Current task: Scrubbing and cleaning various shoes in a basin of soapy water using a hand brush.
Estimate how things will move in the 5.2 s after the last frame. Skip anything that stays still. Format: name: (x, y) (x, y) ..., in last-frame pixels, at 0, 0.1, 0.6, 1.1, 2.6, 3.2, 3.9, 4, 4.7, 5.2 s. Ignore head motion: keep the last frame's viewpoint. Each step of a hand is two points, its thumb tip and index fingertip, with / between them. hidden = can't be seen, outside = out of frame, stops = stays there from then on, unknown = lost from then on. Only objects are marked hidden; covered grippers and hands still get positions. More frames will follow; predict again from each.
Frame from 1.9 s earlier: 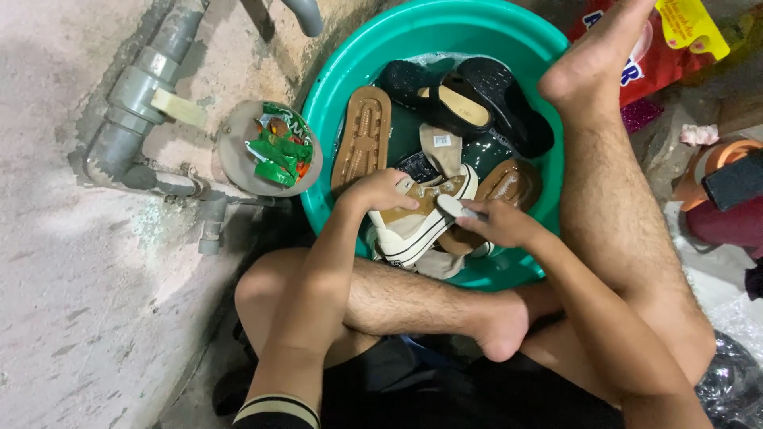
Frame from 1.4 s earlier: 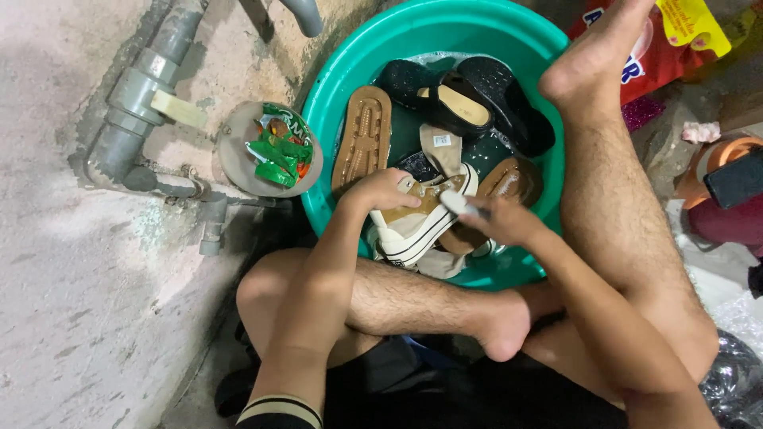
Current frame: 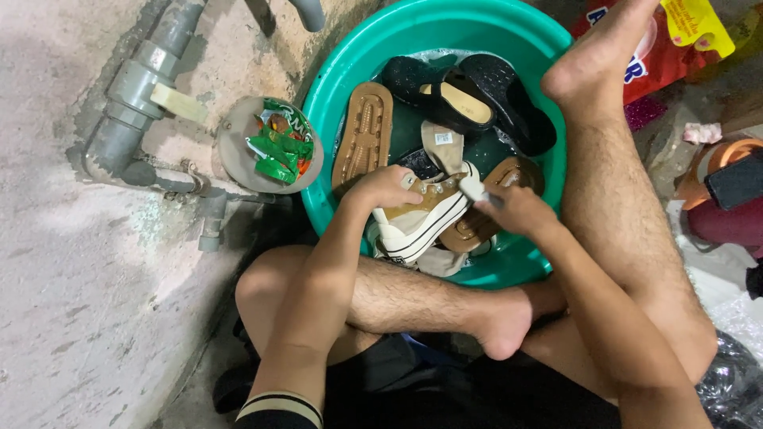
white and grey hand brush: (478, 192) (461, 209) (472, 193) (479, 190) (471, 195) (471, 192) (461, 207) (476, 193) (485, 187) (437, 228)
left hand: (421, 202)/(412, 188) (421, 202)/(411, 189) (423, 201)/(410, 183) (420, 198)/(406, 182) (419, 193)/(402, 170) (418, 197)/(404, 178) (422, 185)/(408, 185) (425, 187)/(411, 186) (423, 193)/(413, 182) (422, 194)/(409, 181)
right hand: (479, 204)/(483, 194) (460, 222)/(465, 208) (474, 206)/(480, 201) (480, 204)/(487, 193) (470, 209)/(479, 202) (468, 211)/(471, 195) (460, 221)/(464, 202) (477, 206)/(483, 193) (484, 199)/(496, 187) (438, 241)/(437, 220)

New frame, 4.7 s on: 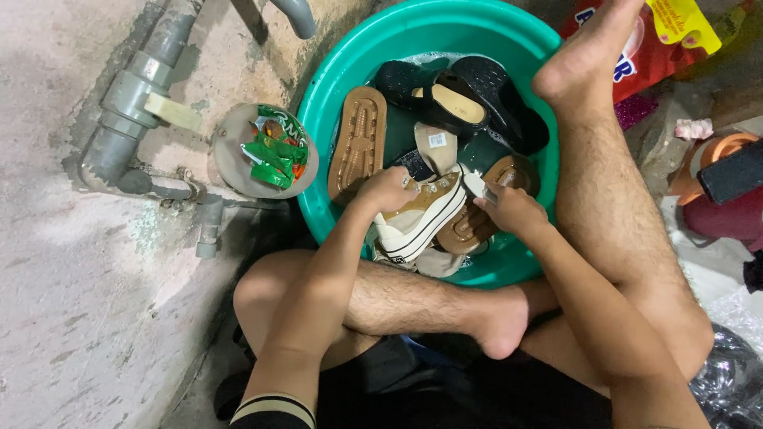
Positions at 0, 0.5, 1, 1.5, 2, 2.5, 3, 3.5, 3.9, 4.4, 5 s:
tan and cream canvas sneaker: (423, 213) (424, 212) (423, 214) (424, 214) (423, 213) (425, 211) (422, 210) (427, 209) (447, 214) (441, 211) (437, 215)
white and grey hand brush: (479, 187) (431, 229) (476, 185) (486, 182) (479, 185) (467, 218) (435, 226) (424, 228) (443, 201) (463, 185) (454, 211)
left hand: (418, 195)/(407, 184) (416, 195)/(403, 183) (418, 193)/(407, 183) (419, 194)/(407, 180) (416, 192)/(406, 180) (416, 192)/(406, 181) (418, 193)/(403, 185) (418, 180)/(412, 183) (421, 174)/(427, 189) (429, 180)/(420, 192) (418, 188)/(415, 195)
right hand: (479, 199)/(490, 187) (432, 242)/(431, 222) (474, 198)/(484, 189) (484, 194)/(497, 182) (482, 197)/(488, 193) (470, 231)/(466, 211) (441, 232)/(440, 223) (428, 235)/(423, 223) (450, 214)/(447, 201) (464, 196)/(472, 189) (459, 220)/(459, 211)

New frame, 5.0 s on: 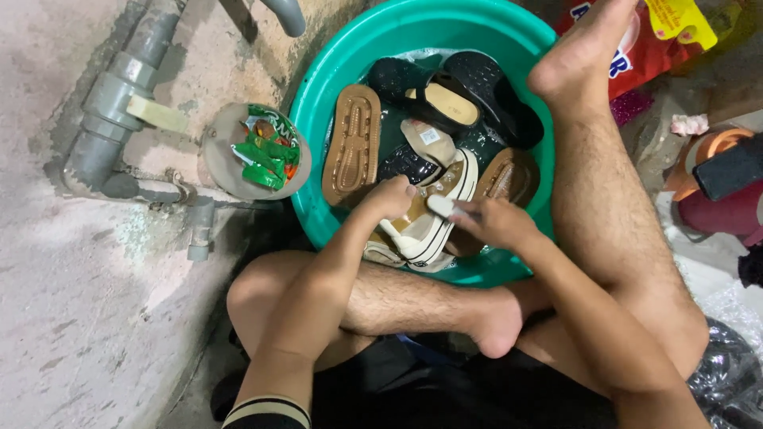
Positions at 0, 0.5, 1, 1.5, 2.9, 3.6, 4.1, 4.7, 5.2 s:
white and grey hand brush: (448, 209) (464, 194) (470, 187) (448, 208) (450, 213) (474, 197) (442, 225) (455, 194) (462, 212)
left hand: (413, 186)/(410, 193) (418, 181)/(413, 188) (410, 181)/(415, 181) (409, 187)/(402, 193) (420, 197)/(415, 191) (421, 198)/(416, 190) (421, 200)/(414, 190) (446, 219)/(428, 228) (438, 209)/(429, 213)
right hand: (454, 218)/(454, 209) (468, 204)/(470, 194) (474, 199)/(477, 190) (452, 216)/(452, 205) (455, 223)/(456, 216) (475, 206)/(480, 204) (447, 235)/(446, 221) (465, 208)/(462, 193) (468, 219)/(469, 210)

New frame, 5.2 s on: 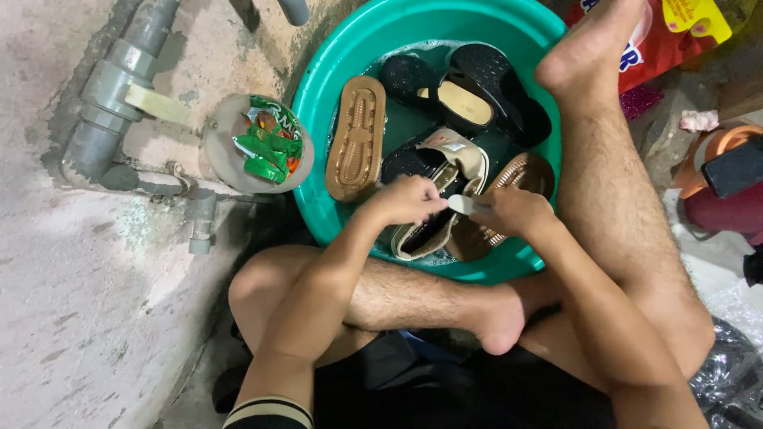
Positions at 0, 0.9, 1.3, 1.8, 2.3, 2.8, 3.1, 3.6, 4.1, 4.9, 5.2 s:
tan and cream canvas sneaker: (438, 206) (436, 203) (436, 203) (439, 202) (439, 202) (439, 200) (443, 197) (440, 194) (439, 197) (433, 192) (434, 190)
white and grey hand brush: (469, 206) (466, 201) (458, 200) (446, 209) (437, 208) (448, 194) (454, 190) (458, 190) (448, 193) (464, 171) (469, 169)
left hand: (445, 202)/(435, 207) (422, 195)/(418, 196) (420, 186)/(418, 191) (422, 192)/(420, 197) (419, 187)/(420, 190) (431, 203)/(423, 194) (437, 207)/(426, 189) (429, 188)/(421, 184) stops
right hand: (475, 213)/(475, 204) (471, 212)/(472, 200) (461, 207)/(463, 202) (452, 217)/(452, 208) (452, 204)/(437, 201) (462, 201)/(454, 179) (465, 197)/(477, 186) (473, 200)/(470, 186) (467, 199)/(467, 189) (487, 176)/(492, 176) (491, 175)/(496, 177)

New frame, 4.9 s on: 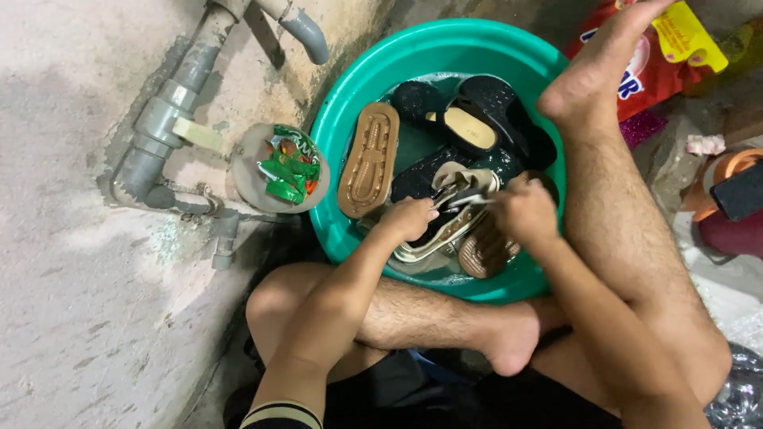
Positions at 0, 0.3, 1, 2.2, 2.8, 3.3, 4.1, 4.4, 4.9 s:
white and grey hand brush: (472, 199) (477, 197) (451, 220) (462, 202) (442, 222) (488, 180) (440, 221) (453, 208) (489, 181)
left hand: (437, 215)/(429, 212) (435, 215)/(427, 213) (440, 217)/(432, 212) (453, 273)/(459, 232) (451, 276)/(455, 245) (453, 272)/(461, 233) (450, 276)/(456, 247) (452, 274)/(460, 240) (454, 276)/(463, 240)
right hand: (494, 204)/(500, 204) (499, 203)/(503, 205) (456, 225)/(455, 222) (480, 210)/(476, 201) (456, 226)/(468, 227) (492, 188)/(515, 199) (454, 230)/(459, 222) (470, 217)/(485, 225) (491, 192)/(517, 200)

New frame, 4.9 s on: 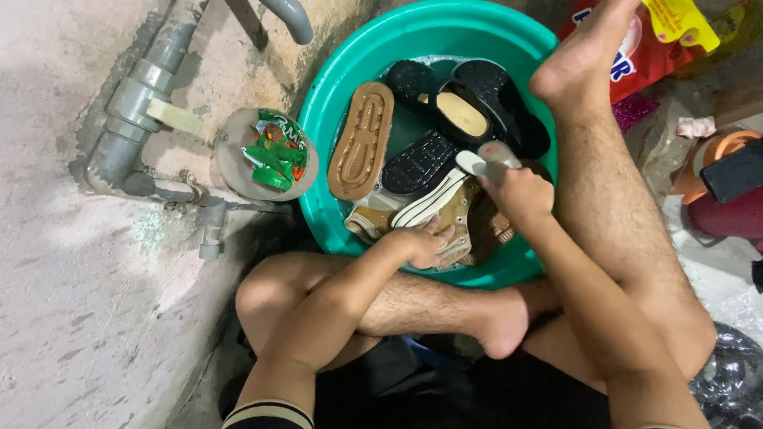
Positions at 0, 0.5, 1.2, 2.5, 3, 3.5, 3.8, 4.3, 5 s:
white and grey hand brush: (478, 166) (429, 206) (459, 174) (459, 173) (491, 161) (510, 185) (504, 206) (492, 212) (482, 207)
left hand: (445, 263)/(453, 227) (442, 265)/(446, 237) (443, 262)/(451, 231) (441, 261)/(449, 232) (442, 262)/(448, 229) (458, 258)/(455, 216) (453, 248)/(459, 216) (442, 240)/(466, 209) (421, 208)/(436, 186)
right hand: (480, 176)/(507, 184) (453, 219)/(451, 207) (468, 189)/(469, 176) (457, 200)/(460, 186) (486, 176)/(505, 175) (519, 187)/(528, 191) (512, 208)/(517, 216) (498, 220)/(503, 228) (496, 207)/(500, 216)

